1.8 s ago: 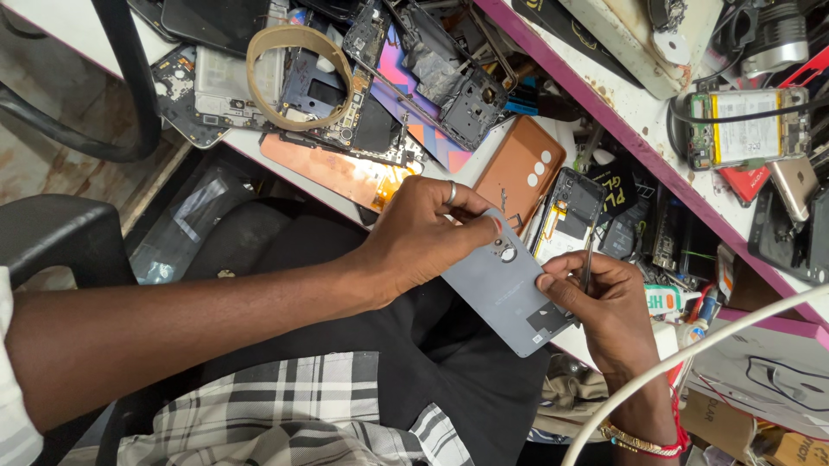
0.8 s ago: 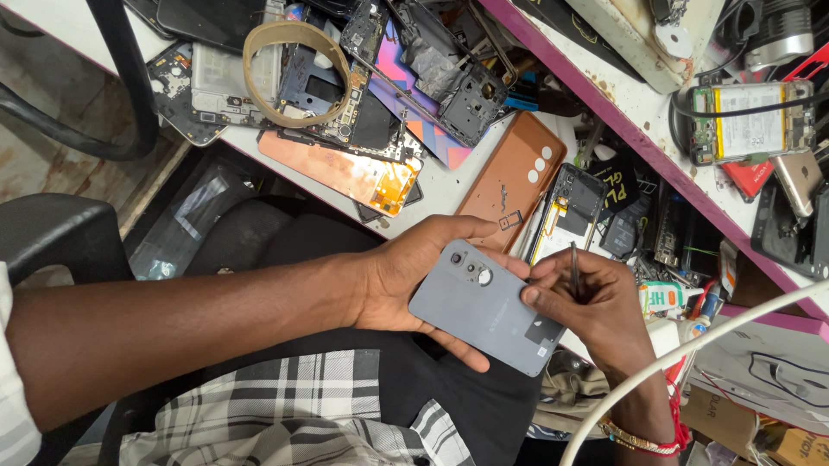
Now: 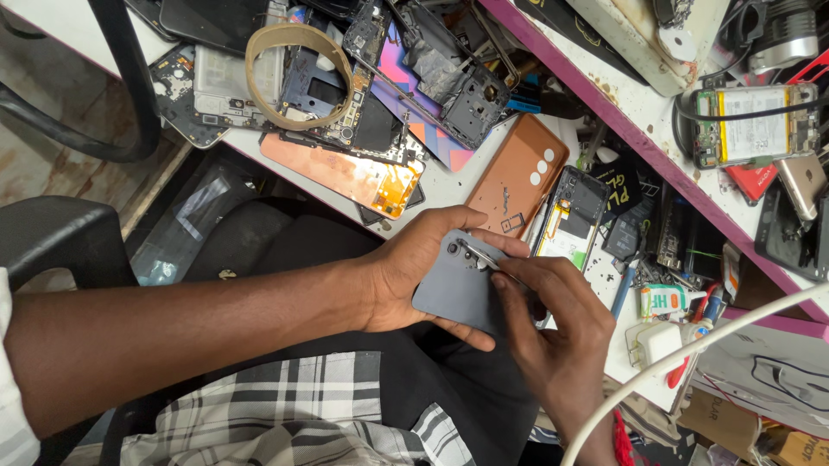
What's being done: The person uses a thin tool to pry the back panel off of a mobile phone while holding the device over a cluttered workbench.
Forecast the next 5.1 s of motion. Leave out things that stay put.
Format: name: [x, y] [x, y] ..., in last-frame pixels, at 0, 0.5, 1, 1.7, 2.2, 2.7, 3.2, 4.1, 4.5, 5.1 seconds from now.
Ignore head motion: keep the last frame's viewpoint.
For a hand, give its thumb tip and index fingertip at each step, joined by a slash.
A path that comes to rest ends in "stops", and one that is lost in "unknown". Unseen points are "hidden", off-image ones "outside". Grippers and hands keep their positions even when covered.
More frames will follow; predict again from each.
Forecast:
gray phone back panel: [479, 290] [482, 288] [491, 274] [493, 271] [493, 265] [490, 251] [489, 248] [494, 249] [495, 249] [496, 242]
thin metal pry tool: [484, 258] [485, 257] [484, 258] [476, 260] [484, 256] [513, 239] [506, 240] [514, 236] [509, 236] [516, 232]
left hand: [480, 211]/[529, 257] [486, 212]/[532, 261] [481, 210]/[537, 247] [480, 205]/[537, 237] [480, 203]/[535, 223] [472, 202]/[512, 222] [473, 203]/[517, 218] [480, 206]/[519, 228] [484, 205]/[526, 225] [479, 202]/[526, 221]
right hand: [502, 280]/[503, 262] [498, 279]/[502, 265] [490, 279]/[496, 269] [480, 283]/[486, 281] [489, 277]/[493, 276] [511, 254]/[513, 264] [501, 266]/[502, 270] [512, 256]/[513, 266] [506, 256]/[508, 263] [519, 251]/[510, 262]

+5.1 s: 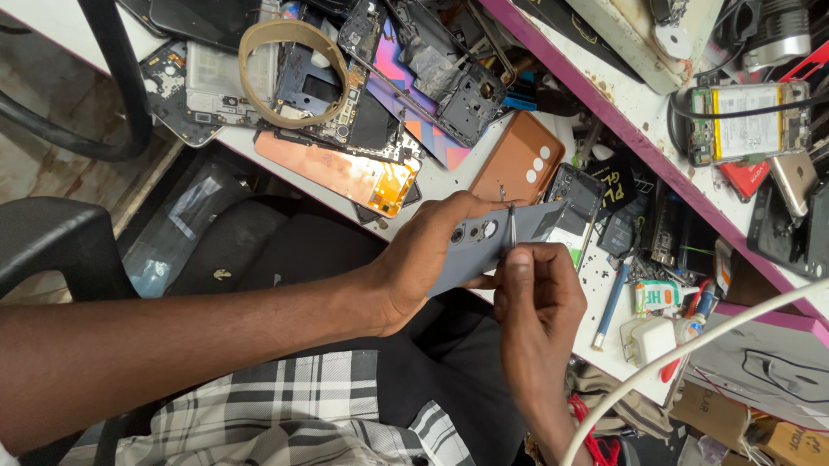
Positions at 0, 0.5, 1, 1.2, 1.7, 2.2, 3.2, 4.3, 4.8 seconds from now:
gray phone back panel: [492, 243] [493, 241] [494, 240] [495, 240] [497, 240] [501, 237] [495, 261] [457, 302] [453, 307]
left hand: [476, 203]/[522, 222] [478, 202]/[529, 214] [480, 199]/[528, 210] [481, 199]/[535, 212] [482, 201]/[539, 212] [491, 212]/[541, 201] [491, 224]/[517, 227] [507, 269]/[519, 256] [498, 268]/[523, 243]
right hand: [516, 252]/[507, 263] [511, 255]/[508, 252] [516, 262]/[489, 263] [515, 261]/[484, 272] [524, 259]/[486, 283] [511, 262]/[494, 275] [514, 271]/[520, 273] [538, 264]/[534, 267] [528, 265]/[528, 267]

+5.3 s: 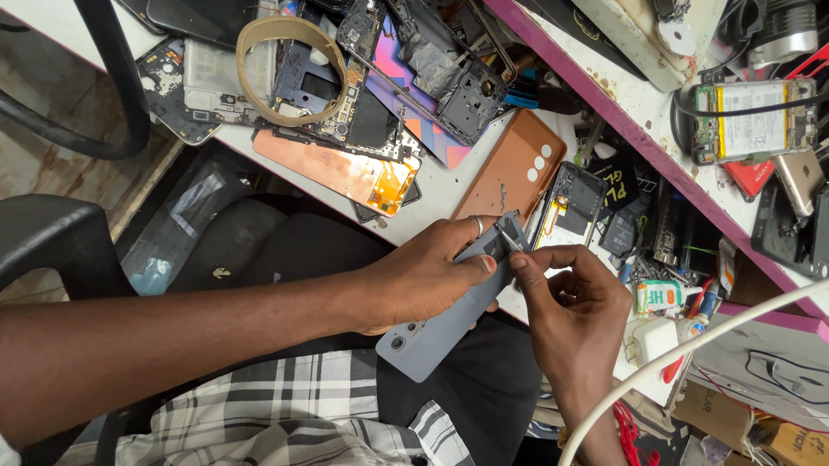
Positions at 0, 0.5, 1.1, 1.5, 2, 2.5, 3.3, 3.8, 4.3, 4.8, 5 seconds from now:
gray phone back panel: [453, 304] [450, 298] [452, 303] [448, 304] [445, 302] [445, 303] [451, 282] [454, 282] [450, 289] stops
thin metal pry tool: [510, 243] [506, 246] [507, 248] [507, 250] [515, 284] [502, 253] [514, 245] [521, 246] [512, 251] [509, 262] [507, 262]
left hand: [491, 263]/[512, 244] [480, 265]/[486, 268] [488, 263]/[507, 248] [487, 269]/[508, 261] [494, 237]/[481, 281] [486, 230]/[456, 280] [497, 223]/[454, 265] [496, 225]/[456, 266] [504, 226]/[472, 260] [501, 234]/[470, 271] [501, 236]/[466, 276]
right hand: [518, 260]/[526, 263] [505, 268]/[510, 257] [560, 252]/[522, 255] [516, 269]/[505, 270] [528, 273]/[500, 303] [516, 268]/[510, 268] [528, 261]/[515, 268] [515, 270]/[530, 270] [519, 267]/[521, 266] [525, 274]/[499, 296] [523, 280]/[505, 287]

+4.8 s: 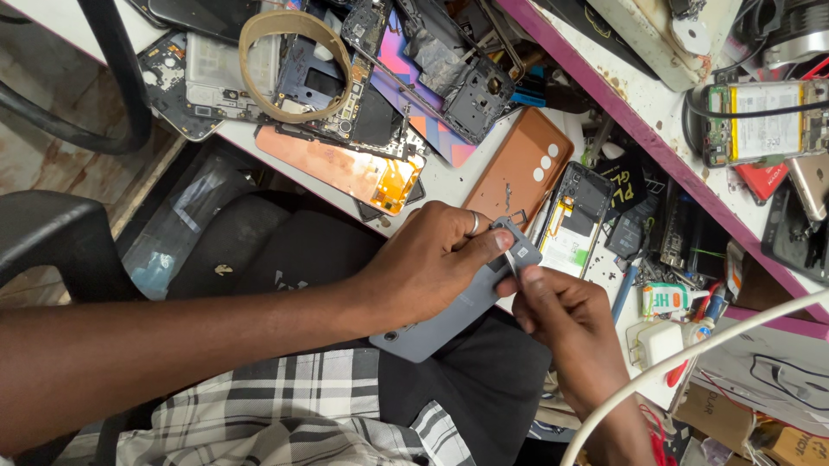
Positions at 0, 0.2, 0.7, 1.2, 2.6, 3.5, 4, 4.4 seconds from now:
gray phone back panel: [456, 293] [453, 292] [441, 302] [454, 287] [450, 299] [449, 295] stops
thin metal pry tool: [513, 263] [511, 264] [506, 259] [514, 254] [514, 256] [510, 251] [512, 245] [524, 239]
left hand: [506, 236]/[473, 273] [507, 239]/[470, 278] [495, 233]/[441, 275] [512, 234]/[449, 264] [510, 233]/[456, 272] [505, 233]/[448, 267] [504, 231]/[451, 270] [501, 230]/[472, 265]
right hand: [530, 276]/[503, 298] [527, 282]/[508, 289] [517, 279]/[523, 281] [523, 267]/[506, 280] [520, 276]/[516, 267] [513, 265]/[500, 281] [522, 265]/[513, 276] [521, 265]/[521, 272]

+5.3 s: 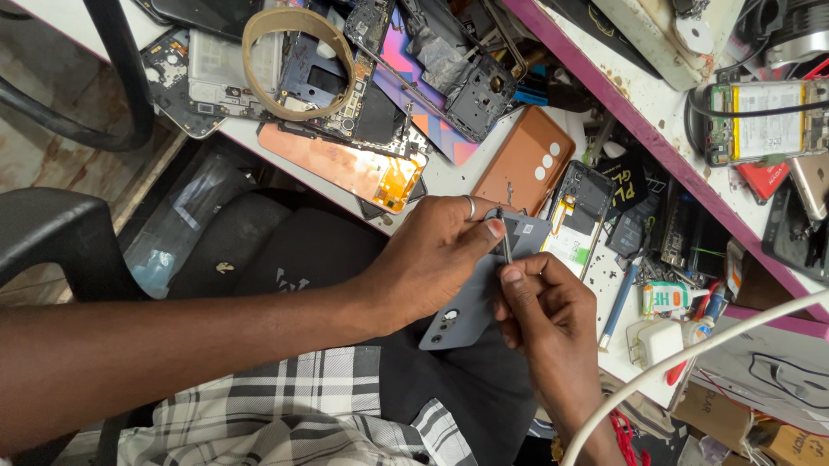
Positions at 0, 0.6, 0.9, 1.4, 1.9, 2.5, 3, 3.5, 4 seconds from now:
thin metal pry tool: [506, 246] [503, 259] [504, 256] [501, 259] [515, 252] [505, 255] [503, 257] [507, 256] [529, 238]
left hand: [507, 222]/[506, 250] [501, 219]/[516, 236] [503, 223]/[480, 270] [502, 221]/[486, 263] [519, 224]/[530, 243] [508, 225]/[489, 267] [505, 234]/[485, 271] [496, 237]/[474, 268] [494, 222]/[498, 230]
right hand: [510, 269]/[500, 282] [519, 260]/[492, 271] [506, 276]/[501, 278] [504, 279]/[491, 282] [507, 275]/[509, 270] [516, 272]/[483, 300] [510, 282]/[479, 285] [502, 281]/[487, 277] [527, 269]/[512, 262]

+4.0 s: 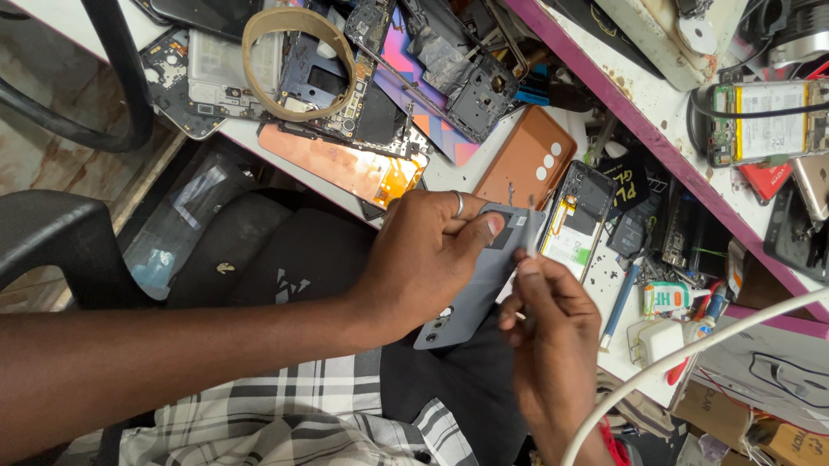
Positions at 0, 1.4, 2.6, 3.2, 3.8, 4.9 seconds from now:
gray phone back panel: [478, 276] [507, 262] [500, 271] [492, 277] stops
thin metal pry tool: [531, 237] [510, 246] [505, 254] [497, 256] [506, 252] [526, 238]
left hand: [497, 221]/[500, 229] [496, 224]/[507, 221] [500, 240]/[512, 217] [492, 235]/[488, 216] [498, 235]/[489, 217] [498, 230]/[495, 213]
right hand: [529, 268]/[514, 262] [515, 266]/[501, 284] [508, 271]/[490, 297] [504, 275]/[499, 281] [527, 263]/[497, 294] [529, 260]/[536, 265]

